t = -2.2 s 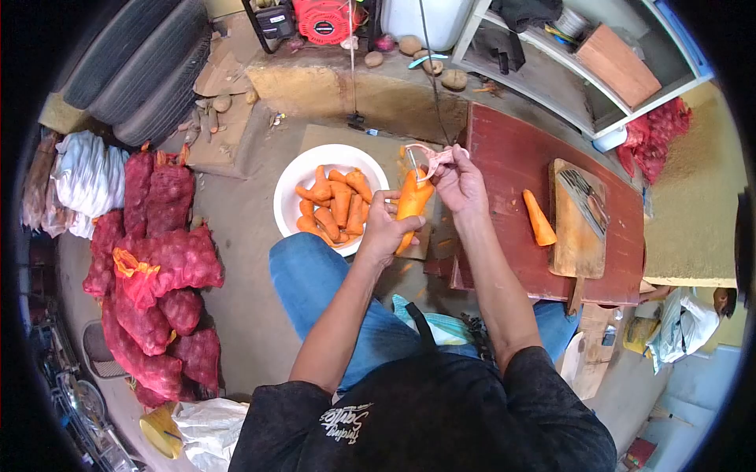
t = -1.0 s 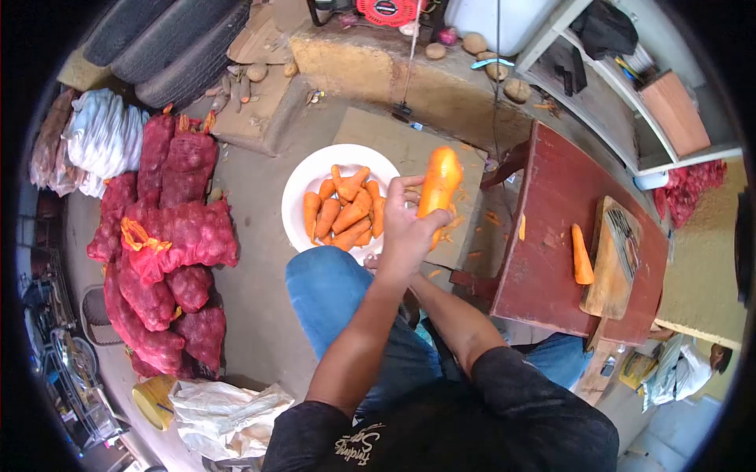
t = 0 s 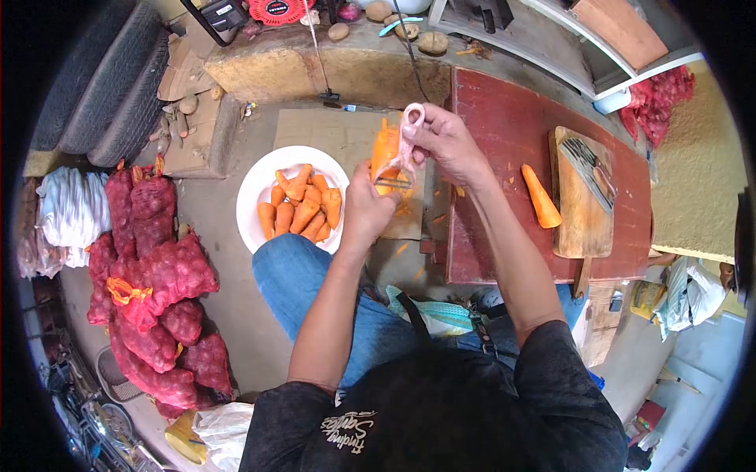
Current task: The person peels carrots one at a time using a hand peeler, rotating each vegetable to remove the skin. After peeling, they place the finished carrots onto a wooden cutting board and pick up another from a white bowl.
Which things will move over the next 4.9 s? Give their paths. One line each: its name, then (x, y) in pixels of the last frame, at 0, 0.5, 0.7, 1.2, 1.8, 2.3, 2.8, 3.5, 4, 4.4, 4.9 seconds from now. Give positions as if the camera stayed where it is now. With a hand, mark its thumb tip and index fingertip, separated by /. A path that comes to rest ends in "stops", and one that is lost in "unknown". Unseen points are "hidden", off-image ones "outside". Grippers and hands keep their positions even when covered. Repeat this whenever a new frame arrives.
pink Y-shaped peeler: (405, 151) (416, 139) (424, 124) (435, 122) (429, 116) (413, 139) (410, 126) (430, 123) (446, 116) (440, 122) (429, 129)
long thick carrot: (384, 165) (387, 174) (383, 172) (381, 174) (387, 177) (385, 175) (393, 186) (394, 186) (393, 187) (382, 186) (385, 186)
left hand: (396, 191)/(383, 165) (394, 197)/(386, 173) (394, 198)/(386, 180) (393, 196)/(388, 181) (385, 201)/(372, 180) (383, 203)/(372, 181) (407, 200)/(393, 182) (401, 207)/(387, 176) (398, 211)/(386, 181) (395, 215)/(389, 188) (396, 211)/(391, 185)
right hand: (406, 125)/(404, 128) (424, 114)/(424, 123) (436, 104)/(435, 111) (452, 99)/(448, 108) (441, 96)/(438, 100) (421, 122)/(418, 125) (432, 107)/(424, 111) (445, 99)/(442, 105) (455, 99)/(453, 102) (458, 100)/(454, 105) (444, 105)/(441, 112)

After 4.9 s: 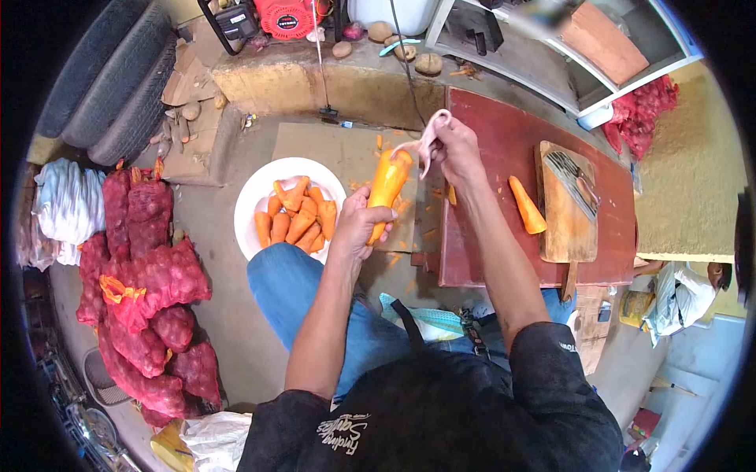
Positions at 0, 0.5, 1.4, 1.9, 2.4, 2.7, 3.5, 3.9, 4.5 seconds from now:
pink Y-shaped peeler: (425, 142) (417, 147) (432, 131) (413, 152) (419, 146) (417, 147) (439, 127) (418, 140) (420, 145)
left hand: (395, 214)/(391, 191) (392, 196)/(383, 183) (399, 214)/(386, 176) (401, 204)/(390, 182) (405, 217)/(400, 197) (403, 214)/(398, 196) (399, 217)/(396, 200) (389, 216)/(373, 195) (389, 212)/(371, 182)
right hand: (439, 120)/(437, 126) (429, 125)/(427, 125) (446, 111)/(441, 117) (427, 124)/(423, 129) (429, 116)/(427, 118) (426, 120)/(424, 120) (453, 107)/(450, 110) (428, 110)/(427, 118) (435, 119)/(428, 123)

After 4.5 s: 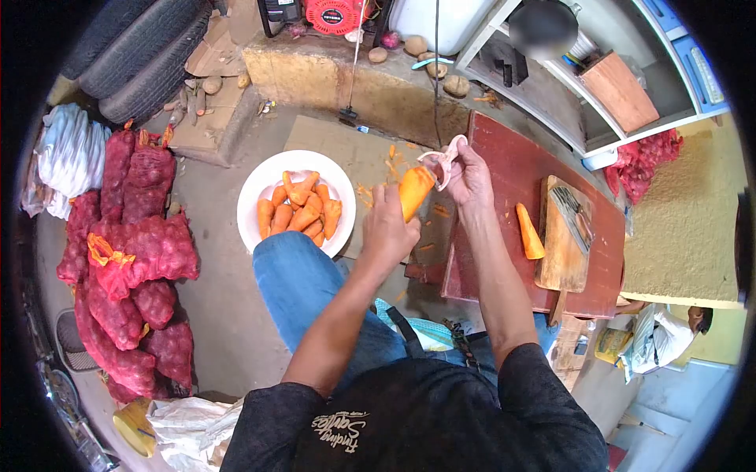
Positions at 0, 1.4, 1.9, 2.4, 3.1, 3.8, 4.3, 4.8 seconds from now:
pink Y-shaped peeler: (445, 160) (470, 223) (482, 215) (456, 197) (455, 198) (465, 199) (453, 211) (454, 203)
long thick carrot: (410, 198) (414, 208) (455, 222) (430, 228) (364, 205) (365, 199) (378, 202) (378, 202)
left hand: (407, 219)/(397, 187) (427, 217)/(415, 175) (457, 270)/(442, 208) (423, 218)/(443, 225) (376, 194)/(371, 187) (375, 186)/(369, 181) (383, 183)/(381, 181) (388, 190)/(383, 188)
right hand: (463, 139)/(457, 142) (497, 222)/(486, 227) (509, 193)/(488, 185) (480, 172)/(461, 169) (477, 189)/(476, 191) (488, 190)/(487, 194) (474, 197)/(474, 199) (474, 193)/(474, 195)

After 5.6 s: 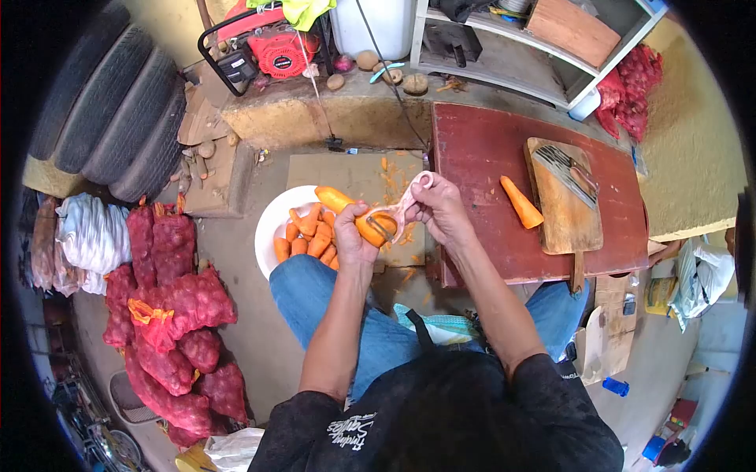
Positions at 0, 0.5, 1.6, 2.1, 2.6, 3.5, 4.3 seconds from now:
pink Y-shaped peeler: (403, 206) (420, 196) (410, 212) (438, 196) (458, 210) (453, 186) (431, 155)
long thick carrot: (356, 215) (356, 216) (353, 219) (347, 217) (380, 218) (395, 230) (394, 240)
left hand: (362, 206)/(359, 201) (359, 215)/(359, 202) (348, 208)/(351, 204) (342, 200)/(344, 196) (365, 196)/(382, 198) (401, 212)/(412, 205) (410, 242)/(406, 230)
right hand: (414, 185)/(418, 188) (434, 181)/(434, 182) (426, 197)/(430, 198) (456, 181)/(461, 181) (476, 190)/(477, 189) (473, 164)/(473, 166) (441, 137)/(441, 139)

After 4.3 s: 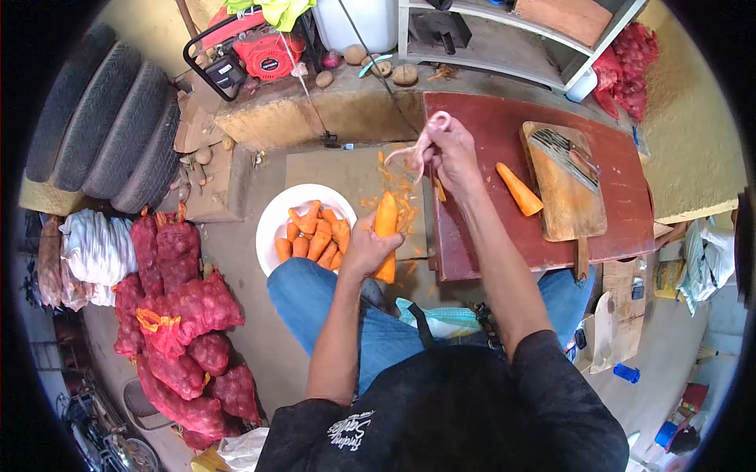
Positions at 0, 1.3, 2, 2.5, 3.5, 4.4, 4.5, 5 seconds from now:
pink Y-shaped peeler: (419, 146) (422, 150) (412, 172) (498, 185) (464, 241) (441, 241) stops
long thick carrot: (385, 236) (390, 223) (389, 246) (431, 217) (507, 186) stops
short stubby carrot: (320, 241) (320, 241) (320, 241) (320, 241) (320, 241) (320, 241) (320, 238) (317, 219)
left hand: (404, 236)/(399, 224) (390, 231)/(378, 215) (391, 236)/(411, 224) (435, 214)/(420, 188) (374, 207)/(380, 177) (318, 242)/(308, 235) (320, 246)/(310, 237) (321, 230)/(311, 223)
right hand: (428, 127)/(429, 129) (423, 129)/(428, 131) (423, 143)/(421, 148) (514, 164)/(511, 163) (470, 217)/(472, 215) (448, 212)/(448, 214) stops

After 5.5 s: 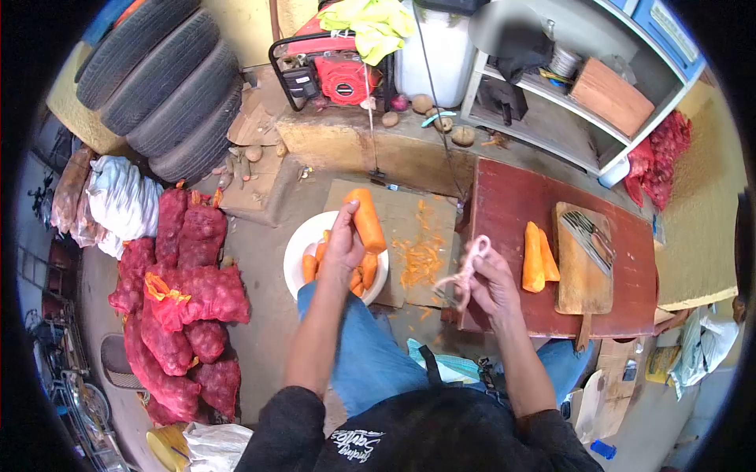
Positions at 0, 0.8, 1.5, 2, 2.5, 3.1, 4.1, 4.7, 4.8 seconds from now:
pink Y-shaped peeler: (465, 274) (438, 222) (443, 247) (439, 224) (453, 207) (460, 207) (440, 228) (408, 245) (414, 233)
short stubby carrot: (366, 221) (411, 251) (407, 247) (409, 248) (412, 249) (416, 246) (414, 244) (400, 232) (399, 228)
left hand: (351, 200)/(364, 202) (401, 220)/(422, 230) (398, 222)/(414, 229) (399, 222)/(417, 226) (400, 225)/(421, 231) (404, 225)/(424, 233) (402, 219)/(424, 227) (394, 223)/(414, 226) (386, 217)/(406, 218)
right hand: (477, 258)/(472, 247) (449, 200)/(447, 201) (454, 231)/(452, 231) (449, 206)/(450, 208) (465, 191)/(465, 194) (475, 189)/(476, 191) (450, 208)/(447, 210) (411, 223)/(405, 223) (418, 214)/(410, 215)

